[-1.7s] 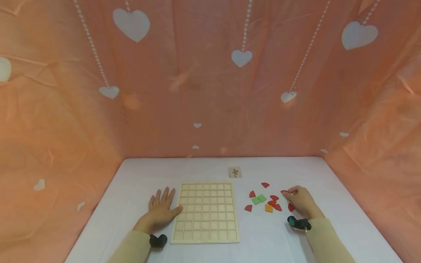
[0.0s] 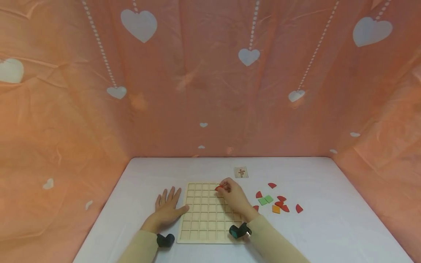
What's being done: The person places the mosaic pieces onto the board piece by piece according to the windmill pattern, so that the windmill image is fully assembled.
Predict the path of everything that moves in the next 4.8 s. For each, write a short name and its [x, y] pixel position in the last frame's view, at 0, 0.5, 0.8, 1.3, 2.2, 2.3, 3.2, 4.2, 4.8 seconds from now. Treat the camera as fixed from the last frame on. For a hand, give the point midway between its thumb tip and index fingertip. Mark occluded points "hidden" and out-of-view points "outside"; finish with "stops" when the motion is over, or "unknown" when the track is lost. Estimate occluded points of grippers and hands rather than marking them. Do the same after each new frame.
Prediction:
red quarter-circle mosaic piece: [219, 188] [214, 192] stops
red quarter-circle mosaic piece: [259, 195] [259, 195] [259, 195] [259, 195] [259, 195] [259, 195] [257, 191] [218, 197] [213, 198]
right hand: [217, 188] [211, 191] [209, 193] [210, 194] [256, 190] [256, 192] [253, 194] [214, 198] [208, 199]

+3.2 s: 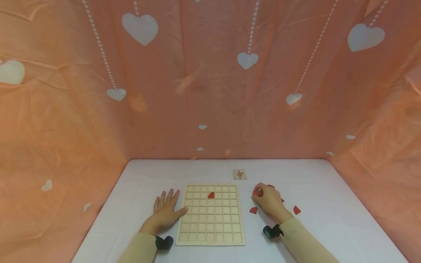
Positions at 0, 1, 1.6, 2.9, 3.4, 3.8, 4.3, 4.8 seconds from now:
red quarter-circle mosaic piece: [255, 193] [216, 198] [211, 200] stops
right hand: [251, 196] [213, 199] [207, 201] [235, 199] [247, 205] [250, 208] [251, 210] [248, 207]

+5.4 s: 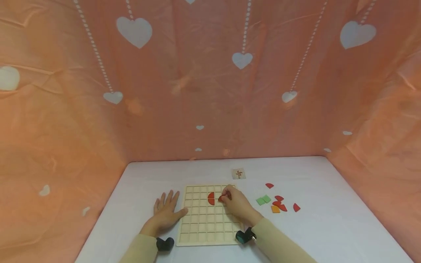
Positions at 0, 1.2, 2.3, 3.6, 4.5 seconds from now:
red quarter-circle mosaic piece: [269, 186] [269, 186] hidden [267, 187] [225, 201]
right hand: [220, 197] [215, 202] [262, 182] [264, 189] [223, 203]

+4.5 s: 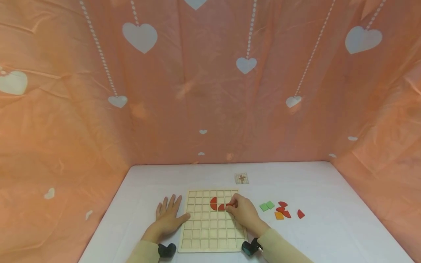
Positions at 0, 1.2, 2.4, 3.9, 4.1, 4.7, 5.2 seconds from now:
red quarter-circle mosaic piece: [282, 204] [282, 204] [283, 203] [274, 198] [254, 201] [207, 215] [204, 215]
right hand: [226, 208] [230, 209] [280, 204] [271, 199] [251, 199] [203, 213] [201, 211]

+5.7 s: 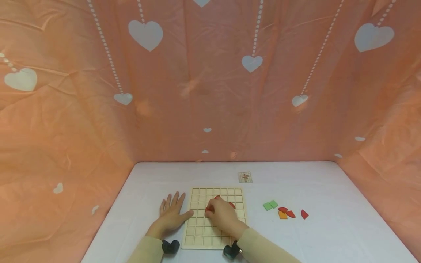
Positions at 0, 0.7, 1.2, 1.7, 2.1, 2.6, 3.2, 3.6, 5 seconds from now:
red quarter-circle mosaic piece: [305, 214] [305, 214] [305, 214] [304, 214] [304, 213] [304, 213] [305, 213] [302, 213] [219, 211]
right hand: [204, 214] [205, 214] [217, 202] [274, 202] [291, 207] [301, 214] [301, 215] [302, 214] [216, 209]

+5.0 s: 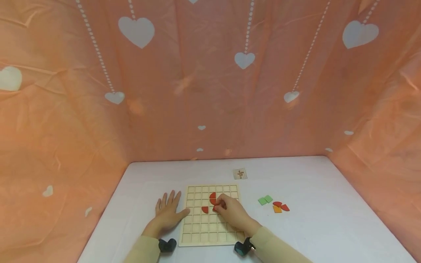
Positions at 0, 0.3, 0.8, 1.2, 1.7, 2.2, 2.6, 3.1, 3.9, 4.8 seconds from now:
red quarter-circle mosaic piece: [277, 204] [277, 204] [277, 204] [277, 204] [277, 204] [277, 204] [277, 204] [277, 203] [252, 201] [223, 208]
right hand: [213, 207] [211, 209] [208, 210] [208, 210] [216, 200] [261, 195] [273, 200] [274, 203] [248, 202] [217, 210]

